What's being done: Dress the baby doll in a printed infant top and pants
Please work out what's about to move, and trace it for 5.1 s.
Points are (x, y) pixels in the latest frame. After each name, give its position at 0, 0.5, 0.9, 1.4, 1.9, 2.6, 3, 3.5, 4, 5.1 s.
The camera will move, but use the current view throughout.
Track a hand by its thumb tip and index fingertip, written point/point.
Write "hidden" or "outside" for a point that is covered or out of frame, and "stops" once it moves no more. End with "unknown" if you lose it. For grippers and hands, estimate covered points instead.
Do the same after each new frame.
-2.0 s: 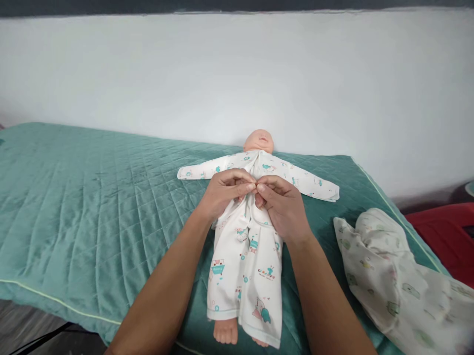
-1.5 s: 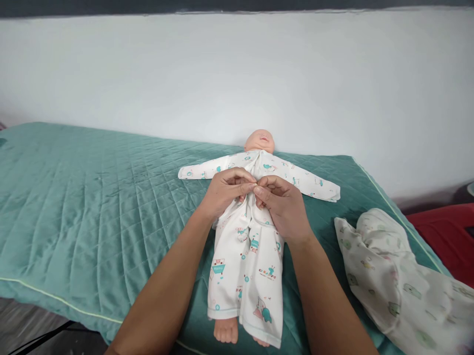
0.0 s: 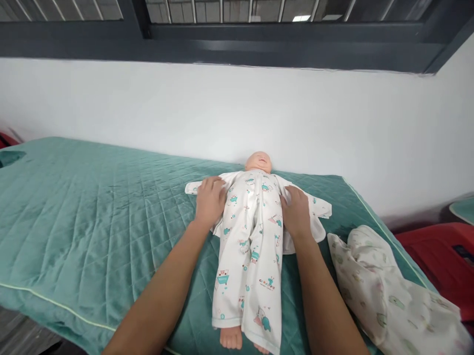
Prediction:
left hand: (221, 189)/(226, 183) (225, 185)/(233, 178) (207, 179)/(216, 173) (228, 183)/(233, 177) (215, 182)/(222, 177) (219, 180)/(224, 176) (220, 179)/(221, 174) (218, 177)/(221, 179) (216, 174)/(219, 178) (226, 187)/(228, 177)
right hand: (286, 196)/(287, 187) (287, 195)/(282, 185) (300, 193)/(292, 183) (275, 184)/(271, 176) (282, 188)/(283, 180) (268, 177)/(264, 169) (226, 180)/(225, 178) (228, 183)/(228, 179) (228, 185)/(221, 178) (240, 179)/(237, 170)

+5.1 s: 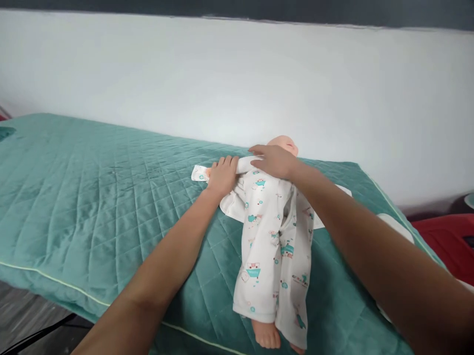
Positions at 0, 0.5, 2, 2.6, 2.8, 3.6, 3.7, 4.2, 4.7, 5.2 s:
baby doll with white cloth body: (276, 200) (270, 200) (257, 195) (255, 194) (252, 191) (251, 193) (252, 194) (261, 190) stops
printed white infant top: (270, 191) (278, 187) (316, 199) (315, 199) (315, 199) (318, 200) stops
printed white infant pants: (276, 244) (276, 244) (276, 244) (276, 244) (276, 244) (276, 244) (276, 244) (276, 244) (262, 236) (264, 249)
left hand: (237, 171)/(239, 160) (225, 168)/(227, 164) (297, 177)/(297, 173) (301, 175)/(303, 172) (296, 167)/(299, 164) (296, 175)/(300, 170) (299, 176)/(301, 171) (259, 161)/(257, 155) (261, 167)/(255, 162) (273, 173)/(261, 174)
right hand: (255, 162)/(250, 152) (304, 174)/(303, 163) (321, 179)/(317, 178) (322, 179)/(319, 178) (326, 179)/(323, 178) (338, 180)/(342, 173) (337, 179)/(341, 171) (290, 170)/(287, 163) (269, 184)/(276, 160) (268, 186)/(274, 176)

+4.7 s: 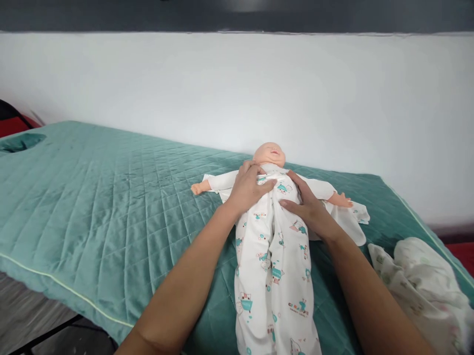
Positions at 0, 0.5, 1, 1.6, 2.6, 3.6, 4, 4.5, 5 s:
baby doll with white cloth body: (272, 204) (272, 204) (272, 204) (272, 204) (272, 204) (280, 198) (278, 197) (274, 203) (274, 203)
printed white infant pants: (273, 258) (274, 273) (273, 276) (269, 279) (271, 281) (273, 255) (271, 255) (271, 266) (266, 271)
left hand: (272, 180)/(265, 175) (286, 189)/(273, 189) (267, 202)/(256, 203) (244, 211)/(244, 209) (240, 227)/(242, 235) (252, 201)/(255, 203) (251, 206)/(255, 205) (250, 242)/(250, 244) (249, 236)/(249, 238)
right hand: (280, 200)/(288, 173) (280, 203)/(286, 191) (281, 206)/(291, 208) (292, 235)/(300, 245) (291, 231)/(304, 238) (292, 234)/(299, 221) (288, 231)/(298, 227) (295, 230)/(299, 233) (292, 255)/(307, 273)

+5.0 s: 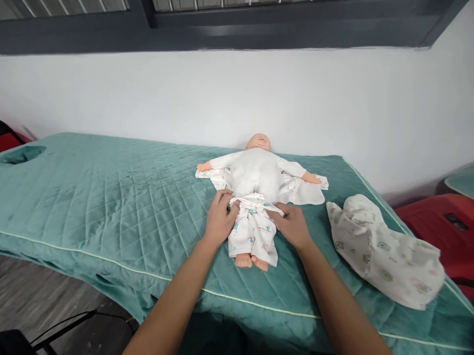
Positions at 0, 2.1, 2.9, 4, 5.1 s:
left hand: (237, 201)/(237, 204) (235, 199)/(237, 200) (234, 199)/(237, 200) (230, 216)/(233, 224) (255, 255)/(243, 210)
right hand: (268, 210)/(280, 221) (312, 210)/(345, 143) (272, 202)/(278, 213) (261, 217)/(268, 218) (252, 260)/(257, 230)

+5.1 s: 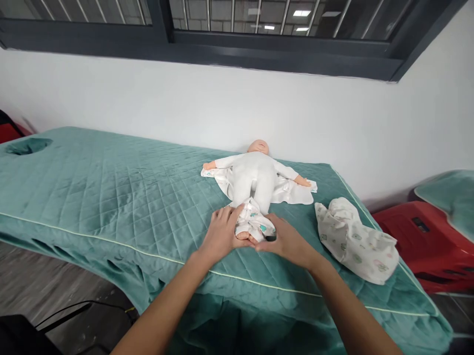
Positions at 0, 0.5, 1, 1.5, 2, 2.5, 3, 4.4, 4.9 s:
baby doll with white cloth body: (255, 174) (255, 174) (255, 174) (255, 174) (255, 174) (255, 174) (255, 174) (210, 158) (170, 155)
printed white infant pants: (253, 221) (251, 250) (253, 273) hidden hidden hidden hidden (208, 219) (208, 219)
left hand: (254, 243)/(244, 205) (239, 252)/(248, 223) (225, 280)/(245, 254) (277, 42)/(264, 94) unknown
right hand: (253, 243)/(256, 222) (258, 249)/(260, 242) (273, 260)/(261, 242) (330, 86)/(303, 124) unknown

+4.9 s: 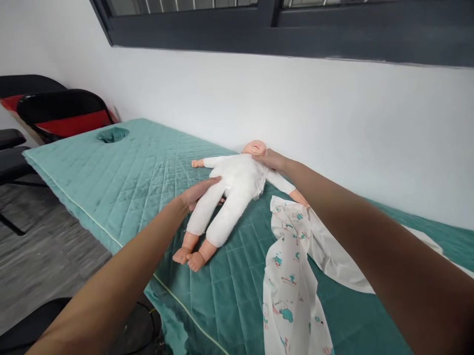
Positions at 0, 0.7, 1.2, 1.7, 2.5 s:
printed white infant top: (337, 251) (405, 292) hidden hidden hidden
printed white infant pants: (292, 281) (299, 311) outside outside outside
left hand: (227, 177)/(227, 191) (307, 272)/(298, 247) (379, 340)/(414, 351) outside outside
right hand: (249, 155)/(252, 154) (342, 227)/(346, 229) (434, 314)/(422, 308) outside outside/(409, 315)

